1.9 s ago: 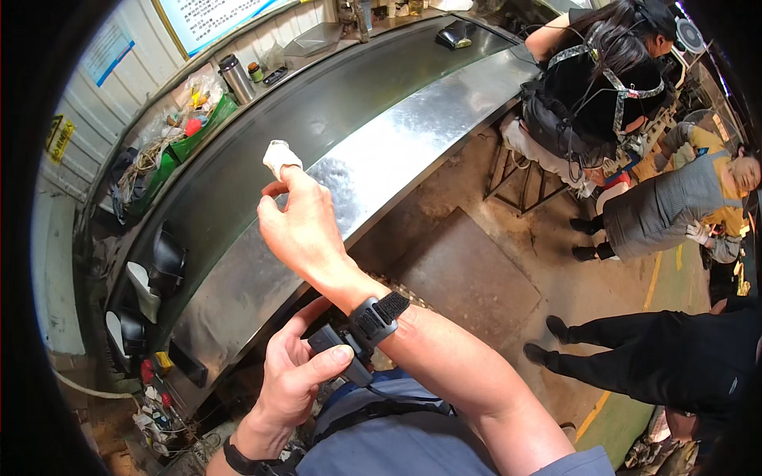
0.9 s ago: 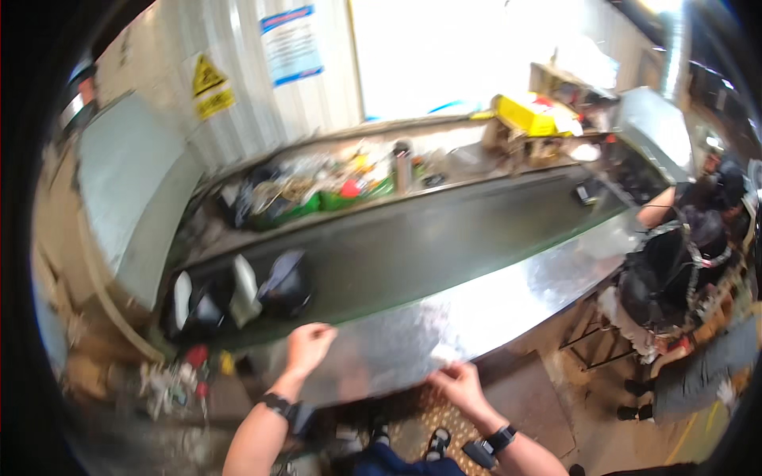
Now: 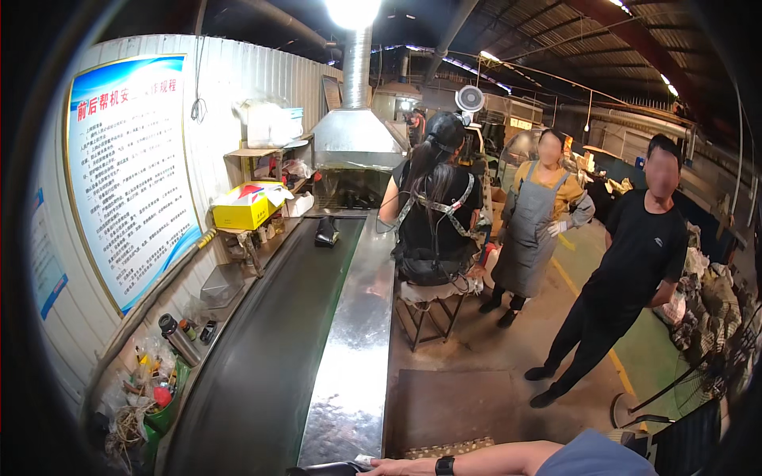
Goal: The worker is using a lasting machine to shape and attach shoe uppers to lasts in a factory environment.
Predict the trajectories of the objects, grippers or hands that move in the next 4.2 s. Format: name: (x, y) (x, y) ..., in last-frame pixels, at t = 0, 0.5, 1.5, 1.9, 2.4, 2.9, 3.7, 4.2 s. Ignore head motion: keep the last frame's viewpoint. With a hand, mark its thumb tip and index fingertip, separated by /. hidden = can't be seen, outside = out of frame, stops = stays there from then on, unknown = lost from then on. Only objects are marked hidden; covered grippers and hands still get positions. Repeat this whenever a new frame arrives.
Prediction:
black leather shoe upper: (327, 470) outside outside outside outside outside hidden hidden
right hand: outside (360, 458)/(364, 454) outside outside/(355, 465) outside/(388, 471) outside/(343, 473) unknown

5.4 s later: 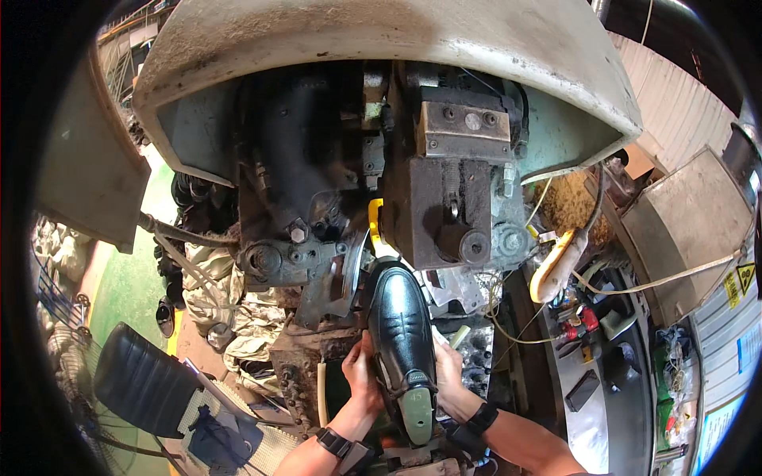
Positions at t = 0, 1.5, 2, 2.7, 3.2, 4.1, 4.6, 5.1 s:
left hand: (364, 334)/(378, 337) outside/(542, 464) (563, 471)/(574, 469) (578, 470)/(585, 470) (575, 465)/(583, 465) unknown
right hand: (431, 333)/(419, 334) (501, 451)/(480, 425) outside outside outside outside stops

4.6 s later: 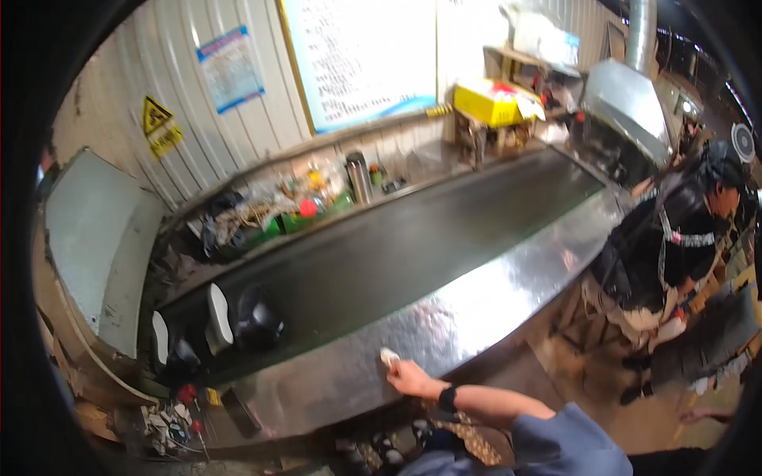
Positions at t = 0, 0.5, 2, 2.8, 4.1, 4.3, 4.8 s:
black leather shoe upper: (258, 319) (258, 319) (258, 319) (373, 354) (352, 395) (351, 386) (371, 400)
pale green shoe last: (218, 318) (218, 318) (218, 318) (245, 317) (348, 392) (374, 409) (386, 410)
right hand: (389, 375)/(393, 373) (385, 379)/(389, 373) (346, 329)/(354, 315) (406, 368)/(414, 353) (397, 445)/(383, 434) (374, 430)/(376, 398) (409, 441)/(397, 404)

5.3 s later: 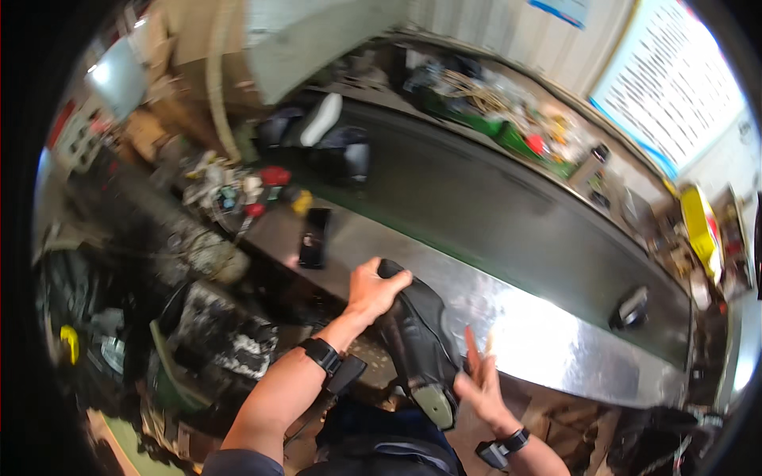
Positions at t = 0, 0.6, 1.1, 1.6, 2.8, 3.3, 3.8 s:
black leather shoe upper: (419, 339) (169, 409) (121, 382) (126, 373) (120, 375) stops
pale green shoe last: (433, 401) (182, 475) (125, 420) (131, 406) stops
left hand: (407, 275)/(394, 275) (114, 371)/(123, 366) (124, 400)/(129, 387) (134, 388)/(137, 376) (153, 414)/(155, 412) (190, 425)/(189, 422) (130, 423)/(126, 418)
right hand: (446, 389)/(469, 337) (177, 384)/(178, 378) (132, 367)/(136, 366) (139, 359)/(141, 358) (164, 332)/(174, 328) (219, 302)/(231, 281) (205, 322)/(208, 316)

